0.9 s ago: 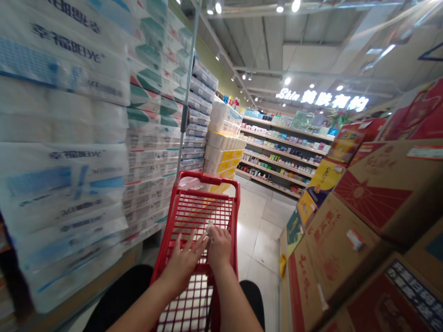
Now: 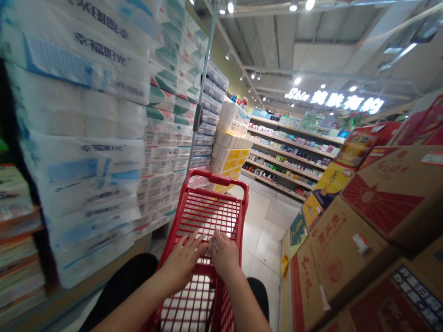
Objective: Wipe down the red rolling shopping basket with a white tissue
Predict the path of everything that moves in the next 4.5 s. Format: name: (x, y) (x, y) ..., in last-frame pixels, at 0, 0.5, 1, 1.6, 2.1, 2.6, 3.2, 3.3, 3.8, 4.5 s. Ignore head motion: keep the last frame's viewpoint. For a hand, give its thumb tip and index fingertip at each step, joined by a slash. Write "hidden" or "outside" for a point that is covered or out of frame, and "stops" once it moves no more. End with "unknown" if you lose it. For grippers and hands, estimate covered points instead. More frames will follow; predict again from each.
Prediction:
white tissue: (213, 243) (209, 251) (225, 205) (219, 212) (218, 208) (220, 206) (221, 204) (216, 201) (219, 205) (215, 203)
left hand: (189, 270)/(207, 247) (207, 224)/(207, 216) (204, 222)/(203, 215) (198, 221)/(203, 218) (198, 215)/(205, 208) (195, 222)/(199, 204) (195, 220)/(201, 204) (195, 218)/(203, 205) (196, 218)/(204, 205) (197, 214)/(204, 205)
right hand: (214, 247)/(212, 242) (216, 252)/(211, 245) (229, 208)/(227, 199) (224, 218)/(222, 203) (216, 213)/(217, 205) (217, 211)/(221, 202) (217, 213)/(216, 201) (211, 213)/(212, 203) (215, 215)/(215, 204) (214, 215)/(212, 204)

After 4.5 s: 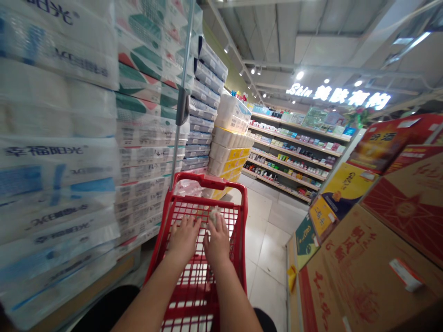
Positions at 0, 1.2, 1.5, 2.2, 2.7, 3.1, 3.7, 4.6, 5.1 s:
white tissue: (214, 217) (205, 217) (199, 206) (211, 216) (223, 218) (218, 219) (217, 219) (214, 221) (210, 225)
right hand: (212, 233)/(209, 219) (209, 224)/(204, 210) (204, 213)/(195, 206) (218, 224)/(211, 210) (225, 225)/(223, 213) (221, 226)/(216, 215) (220, 228)/(215, 217) (217, 230)/(211, 219) (215, 231)/(208, 220)

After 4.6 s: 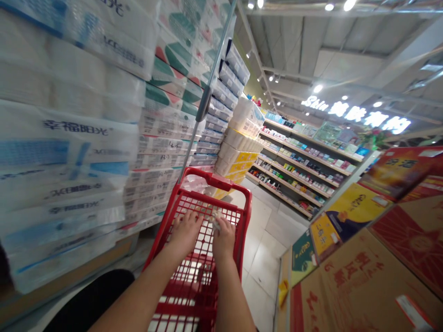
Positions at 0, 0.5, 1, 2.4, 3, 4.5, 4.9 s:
white tissue: (216, 221) (212, 225) (215, 218) (212, 217) (207, 224) (213, 217) (217, 220)

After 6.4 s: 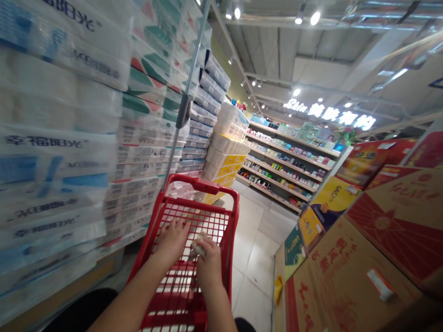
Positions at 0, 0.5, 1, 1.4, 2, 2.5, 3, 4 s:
white tissue: (198, 246) (192, 248) (198, 243) (193, 252) (197, 249) (199, 255) (201, 245) (202, 248)
left hand: (179, 237)/(189, 224) (182, 237)/(189, 224) (169, 283)/(194, 252) (168, 276)/(193, 253) (167, 275)/(191, 253) (166, 279)/(194, 253) (173, 275)/(197, 251) (180, 266)/(203, 250)
right hand: (202, 257)/(196, 243) (195, 258)/(188, 243) (203, 251)/(198, 235) (200, 258)/(193, 242) (200, 265)/(193, 248) (205, 266)/(198, 249) (201, 262)/(198, 244) (202, 260)/(200, 244)

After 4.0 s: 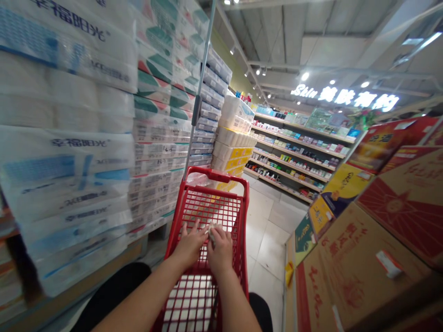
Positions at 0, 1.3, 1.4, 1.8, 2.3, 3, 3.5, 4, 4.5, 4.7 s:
white tissue: (213, 231) (218, 235) (212, 237) (218, 233) (212, 235) (215, 231) (215, 230) (208, 240) (211, 239) (223, 229)
right hand: (214, 240)/(211, 227) (218, 244)/(215, 230) (214, 244)/(211, 232) (218, 242)/(216, 229) (215, 244)/(211, 231) (220, 238)/(214, 228) (216, 242)/(209, 233) (214, 245)/(206, 239) (216, 246)/(208, 237) (222, 239)/(218, 226)

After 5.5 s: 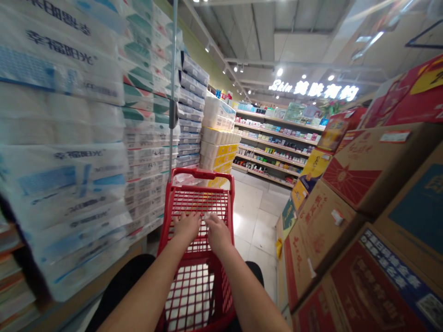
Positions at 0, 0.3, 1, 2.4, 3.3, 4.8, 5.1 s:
white tissue: (207, 217) (207, 218) (214, 211) (208, 215) (212, 221) (212, 220) (208, 222)

